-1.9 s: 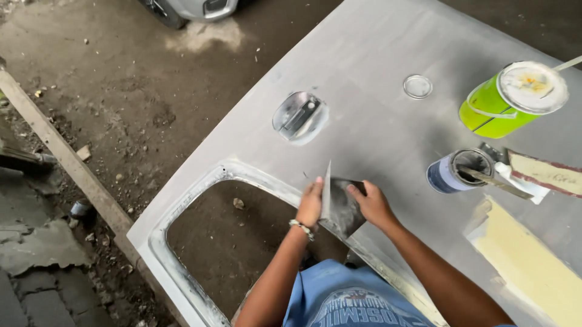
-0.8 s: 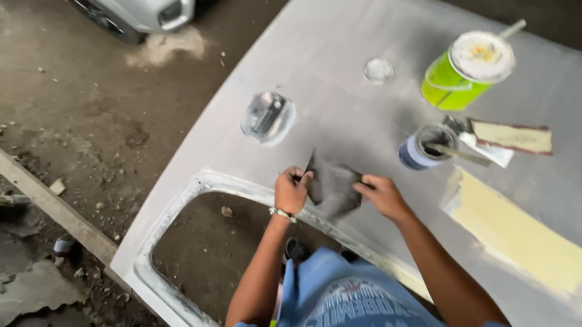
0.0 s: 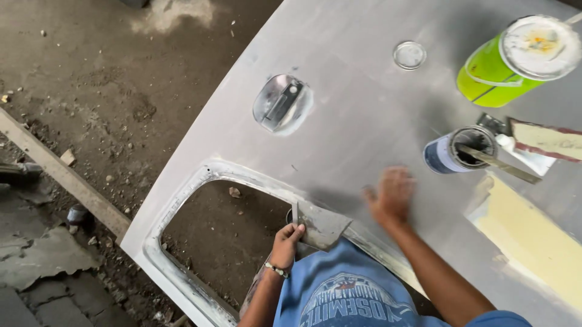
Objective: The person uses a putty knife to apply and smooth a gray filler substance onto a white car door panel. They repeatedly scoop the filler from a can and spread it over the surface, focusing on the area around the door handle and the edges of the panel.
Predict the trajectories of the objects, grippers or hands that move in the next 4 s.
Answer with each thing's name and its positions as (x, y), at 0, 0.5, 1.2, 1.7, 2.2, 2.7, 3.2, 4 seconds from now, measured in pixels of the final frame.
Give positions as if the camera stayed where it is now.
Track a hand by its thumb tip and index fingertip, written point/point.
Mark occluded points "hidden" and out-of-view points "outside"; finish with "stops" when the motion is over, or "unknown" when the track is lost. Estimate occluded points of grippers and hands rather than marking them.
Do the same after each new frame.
metal putty knife: (319, 225) (266, 218) (277, 227) (245, 228) (199, 213) (206, 206) (217, 214) (212, 234)
metal putty knife: (326, 231) (268, 221) (278, 229) (247, 230) (201, 213) (209, 167) (220, 196) (220, 185)
left hand: (302, 227)/(302, 237) (249, 223)/(250, 230) (260, 235)/(260, 243) (235, 242)/(239, 247) (190, 225)/(196, 232) (201, 220)/(204, 228) (207, 222)/(211, 228) (206, 247)/(206, 241)
right hand: (359, 194)/(380, 168) (309, 178)/(325, 148) (277, 201)/(274, 182) (249, 182)/(244, 155) (202, 178)/(202, 192) (213, 170)/(213, 164) (223, 207)/(223, 209) (215, 182)/(221, 181)

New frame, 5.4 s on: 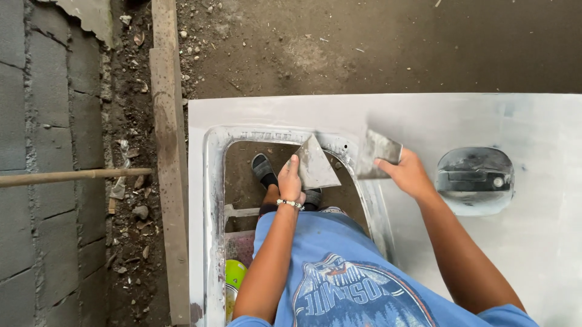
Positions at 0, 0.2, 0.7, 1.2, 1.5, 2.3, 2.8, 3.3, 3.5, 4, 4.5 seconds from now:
metal putty knife: (315, 165) (315, 165) (314, 164) (313, 162) (312, 164) (309, 169) (306, 170) (297, 182) (287, 184) (291, 174) (303, 163)
metal putty knife: (377, 153) (377, 132) (363, 117) (366, 113) (351, 115) (351, 196) (385, 141) (339, 158) (343, 155) (363, 126) (359, 121)
left hand: (294, 157)/(303, 156) (294, 157)/(303, 156) (292, 158)/(301, 156) (291, 159)/(300, 157) (290, 161)/(299, 159) (288, 165)/(299, 160) (282, 165)/(293, 159) (275, 178)/(285, 177) (264, 183)/(274, 177) (266, 172)/(278, 167) (281, 158)/(292, 158)
right hand: (376, 162)/(375, 155) (377, 141)/(377, 138) (365, 122)/(364, 118) (367, 121)/(367, 117) (353, 122)/(353, 119) (361, 203)/(349, 185) (389, 149)/(386, 148) (345, 167)/(336, 162) (349, 165)/(342, 164) (364, 133)/(363, 137) (362, 129)/(360, 136)

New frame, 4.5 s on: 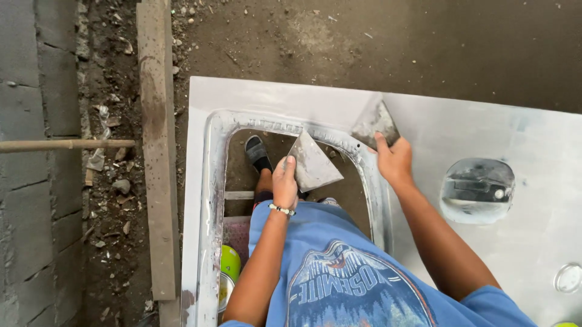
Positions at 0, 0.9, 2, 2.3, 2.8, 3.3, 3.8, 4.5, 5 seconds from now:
metal putty knife: (313, 164) (303, 168) (282, 177) (273, 178) (259, 185) (252, 184) (236, 174) (279, 176) (278, 188)
metal putty knife: (376, 126) (388, 126) (335, 117) (310, 117) (270, 116) (266, 127) (266, 139) (325, 186) (376, 141)
left hand: (290, 158)/(300, 158) (280, 163)/(290, 160) (259, 175)/(271, 173) (250, 180)/(260, 174) (236, 189)/(245, 183) (227, 189)/(234, 182) (209, 179)/(221, 170) (253, 178)/(263, 171) (251, 189)/(262, 182)
right hand: (379, 135)/(375, 141) (387, 131)/(383, 126) (338, 124)/(337, 121) (315, 123)/(313, 119) (275, 125)/(274, 124) (270, 137)/(272, 132) (273, 149)/(268, 148) (333, 196)/(331, 192) (378, 150)/(378, 151)

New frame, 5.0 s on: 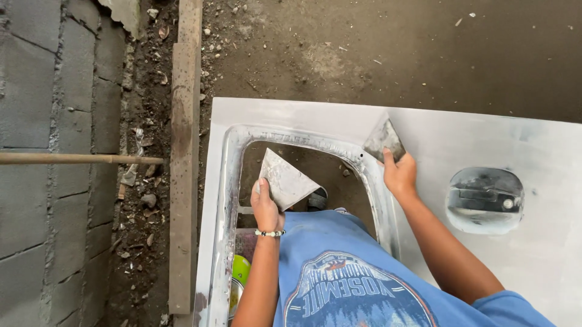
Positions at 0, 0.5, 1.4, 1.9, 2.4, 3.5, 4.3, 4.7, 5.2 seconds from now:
metal putty knife: (286, 181) (276, 181) (374, 181) (508, 239) outside outside outside outside outside
metal putty knife: (384, 141) (303, 144) (409, 188) (506, 296) outside outside outside outside outside
left hand: (260, 179)/(271, 175) (253, 179)/(263, 173) (363, 161)/(371, 164) (504, 220)/(506, 223) outside outside outside outside outside
right hand: (386, 149)/(387, 152) (307, 154)/(307, 148) (406, 198)/(398, 205) (495, 308)/(513, 296) outside outside outside outside outside

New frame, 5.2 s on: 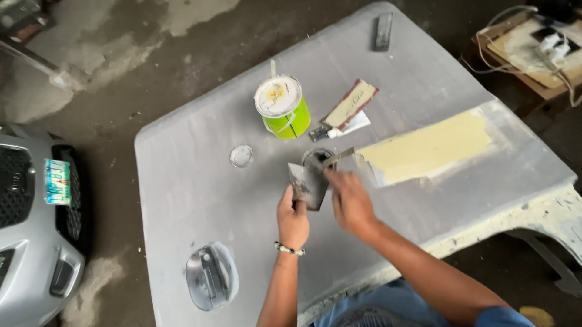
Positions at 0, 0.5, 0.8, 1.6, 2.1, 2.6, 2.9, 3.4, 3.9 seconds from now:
metal putty knife: (305, 186) (298, 183) (315, 184) (322, 258) (324, 311) outside outside outside outside
metal putty knife: (318, 174) (311, 203) (306, 222) (337, 202) (318, 237) (272, 289) (254, 326) outside outside
left hand: (303, 193)/(302, 181) (282, 182)/(278, 177) (317, 185)/(329, 182) (310, 212)/(306, 211) (327, 267)/(328, 273) (278, 319)/outside outside outside outside
right hand: (339, 182)/(330, 162) (341, 211)/(323, 196) (329, 228)/(303, 222) (343, 195)/(338, 195) (327, 210)/(321, 214) (324, 232)/(324, 227) (289, 307)/(280, 295) (283, 268)/(298, 243) (234, 287)/(229, 256)

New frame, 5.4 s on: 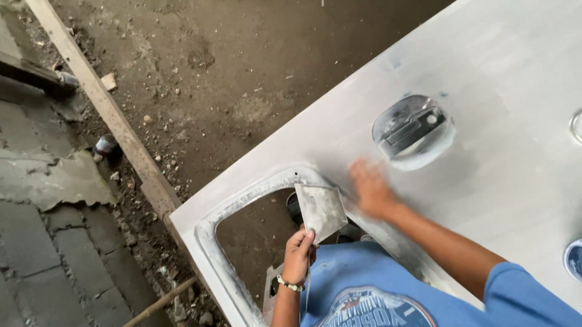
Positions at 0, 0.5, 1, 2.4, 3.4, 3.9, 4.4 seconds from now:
metal putty knife: (306, 286) (311, 286) (290, 259) hidden (213, 256) (235, 209) (224, 209)
metal putty knife: (321, 210) (325, 205) (296, 184) (208, 206) (205, 193) (302, 91) (289, 124)
left hand: (310, 230)/(317, 238) (312, 226)/(318, 234) (287, 209)/(292, 220) (204, 229)/(213, 232) (200, 215)/(210, 223) (224, 176)/(241, 183) (207, 189)/(224, 191)
right hand: (356, 181)/(371, 149) (349, 163)/(354, 134) (300, 127)/(302, 98) (189, 195)/(184, 169) (211, 169)/(204, 184) (294, 79)/(300, 64) (285, 113)/(288, 111)

